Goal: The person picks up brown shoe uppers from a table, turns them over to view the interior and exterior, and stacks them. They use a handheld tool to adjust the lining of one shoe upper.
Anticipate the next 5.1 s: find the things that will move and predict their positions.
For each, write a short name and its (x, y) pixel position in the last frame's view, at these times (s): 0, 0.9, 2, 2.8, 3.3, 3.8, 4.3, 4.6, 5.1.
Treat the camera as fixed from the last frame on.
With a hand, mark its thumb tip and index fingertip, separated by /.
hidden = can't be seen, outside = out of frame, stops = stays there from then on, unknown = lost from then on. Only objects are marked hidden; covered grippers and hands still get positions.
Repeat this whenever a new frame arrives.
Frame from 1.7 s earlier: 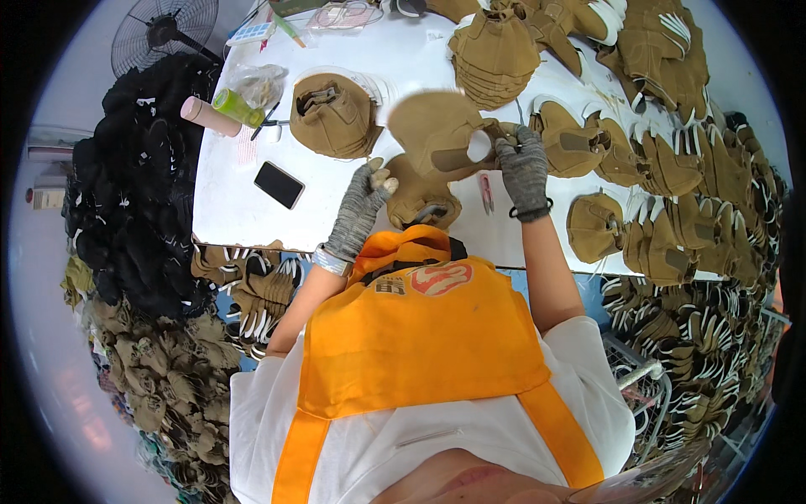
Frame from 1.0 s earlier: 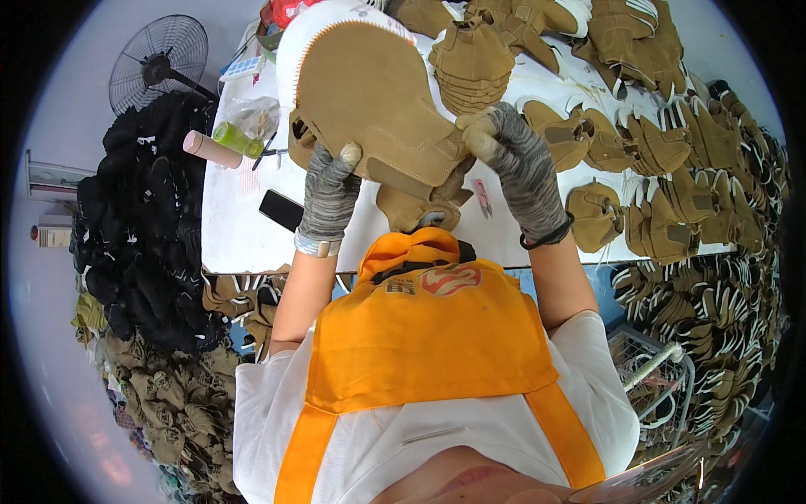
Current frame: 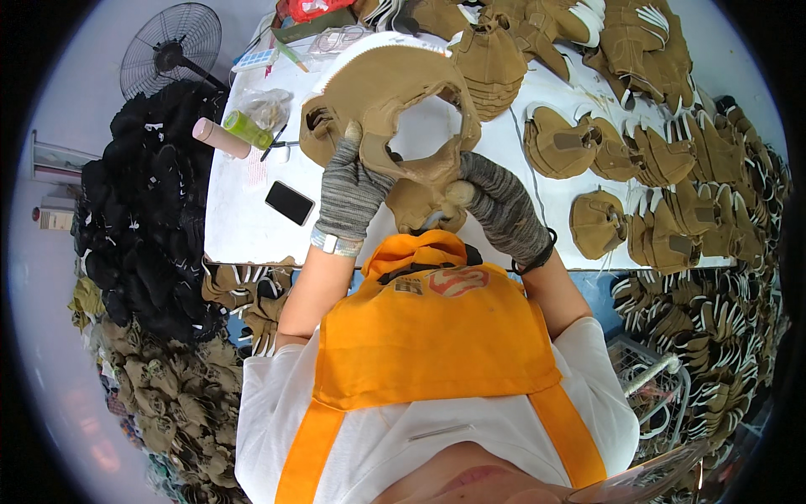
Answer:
brown shoe upper with white edge: (393, 107) (443, 141) (294, 131) (317, 122) stops
brown shoe upper with white edge: (422, 207) (422, 207) (422, 207) (432, 197) (405, 152) (371, 157) (374, 153) (376, 148) (423, 160)
left hand: (347, 129)/(371, 115) (390, 151)/(418, 128) (332, 139)/(307, 96) (337, 183)/(313, 176) (361, 175)/(398, 152) (345, 183)/(371, 157) (330, 160)/(362, 137) (322, 146)/(352, 128) (356, 171)/(355, 158)
right hand: (453, 193)/(447, 170) (526, 141)/(523, 117) (332, 139)/(336, 110) (454, 190)/(450, 187) (478, 212)/(467, 170) (429, 206)/(426, 155) (430, 186)/(423, 143) (424, 178)/(419, 165) (456, 166)/(457, 160)

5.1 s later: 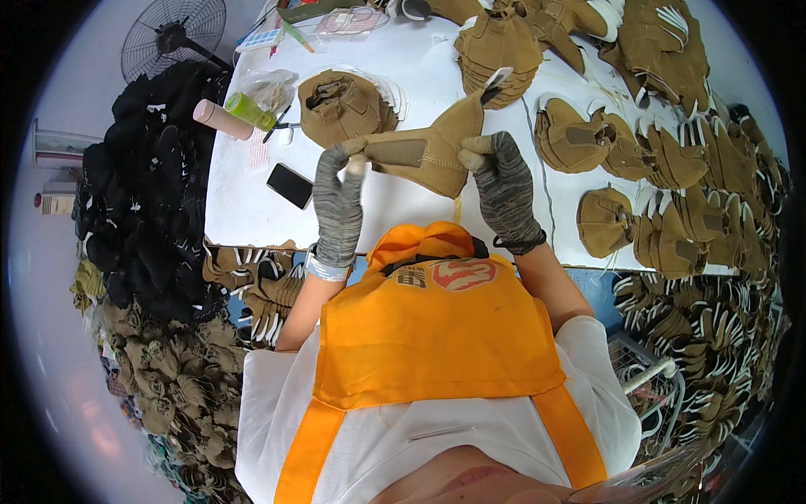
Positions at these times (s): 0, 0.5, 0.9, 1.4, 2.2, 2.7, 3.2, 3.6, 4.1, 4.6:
brown shoe upper with white edge: (431, 149) (433, 140) (418, 91) (366, 98) (376, 103) (394, 117) (386, 92) (386, 90) (388, 88) (399, 88)
pink thread snips: hidden hidden hidden (497, 187) (483, 169) (463, 121) (471, 114) (471, 111) (493, 120) (503, 115)
left hand: (359, 160)/(359, 145) (384, 161)/(368, 144) (392, 179)/(329, 137) (332, 162)/(292, 143) (354, 160)/(330, 143) (401, 179)/(383, 153) (396, 176)/(414, 156) (386, 177)/(409, 155) (395, 169)/(411, 152) (410, 165)/(423, 147)
right hand: (465, 158)/(467, 151) (456, 168)/(456, 161) (467, 150)/(464, 145) (498, 197)/(513, 186) (505, 155)/(486, 144) (466, 144)/(471, 108) (470, 132)/(479, 101) (473, 127)/(477, 101) (494, 137)/(496, 113) (501, 131)/(502, 110)

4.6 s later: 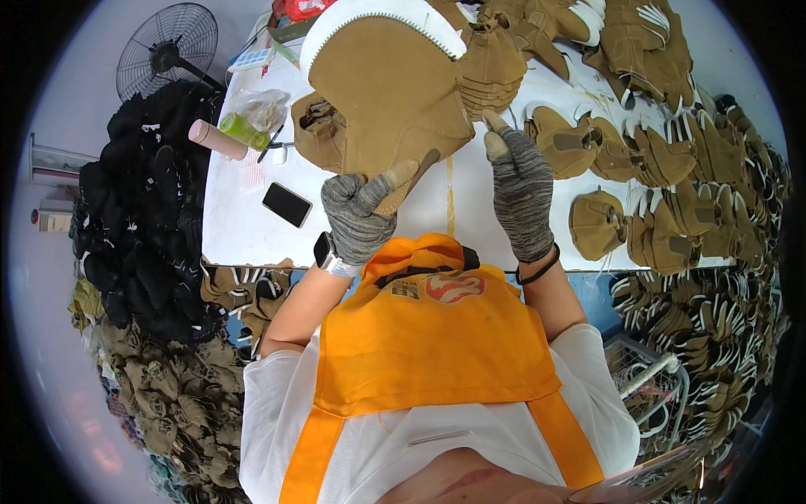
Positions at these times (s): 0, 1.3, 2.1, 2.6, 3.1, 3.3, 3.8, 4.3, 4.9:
brown shoe upper with white edge: (388, 107) (391, 102) (380, 103) (394, 95) (393, 98) (428, 111) (474, 130) (468, 124) (425, 139)
pink thread snips: (489, 127) (481, 130) (515, 136) (476, 131) (487, 133) (491, 134) (532, 133) (528, 145) (468, 157)
left hand: (401, 180)/(413, 162) (393, 180)/(404, 163) (373, 175)/(384, 160) (388, 183)/(398, 160) (384, 181)/(397, 159) (399, 177)/(403, 149) (418, 177)/(410, 161) (414, 187)/(414, 159) (388, 146)/(413, 144)
right hand: (487, 142)/(487, 122) (484, 143)/(485, 124) (496, 130)/(501, 134) (474, 144)/(484, 134) (491, 137)/(494, 135) (477, 134)/(478, 136) (504, 130)/(510, 148) (495, 136)/(504, 121) (455, 155)/(458, 140)

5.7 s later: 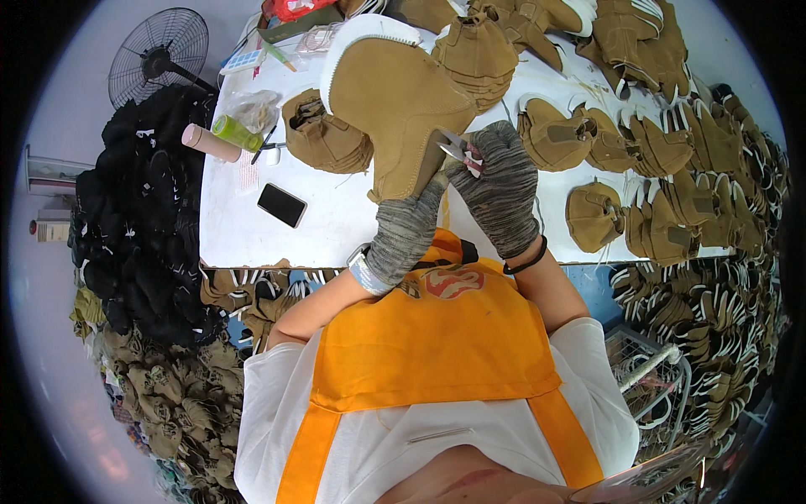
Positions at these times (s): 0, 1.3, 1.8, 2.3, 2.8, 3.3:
brown shoe upper with white edge: (401, 113) (433, 130) (433, 126) (428, 126) (430, 141) (421, 142)
pink thread snips: (461, 152) (456, 148) (456, 146) (455, 144) (467, 178) (472, 194)
left hand: (442, 180)/(427, 154) (448, 173)/(455, 166) (445, 172)/(455, 171) (452, 191)/(452, 171) (377, 147)/(414, 139) (371, 155)/(397, 142)
right hand: (455, 165)/(470, 148) (465, 163)/(466, 132) (466, 166)/(464, 134) (473, 169)/(463, 136) (505, 158)/(511, 145) (491, 178)/(496, 169)

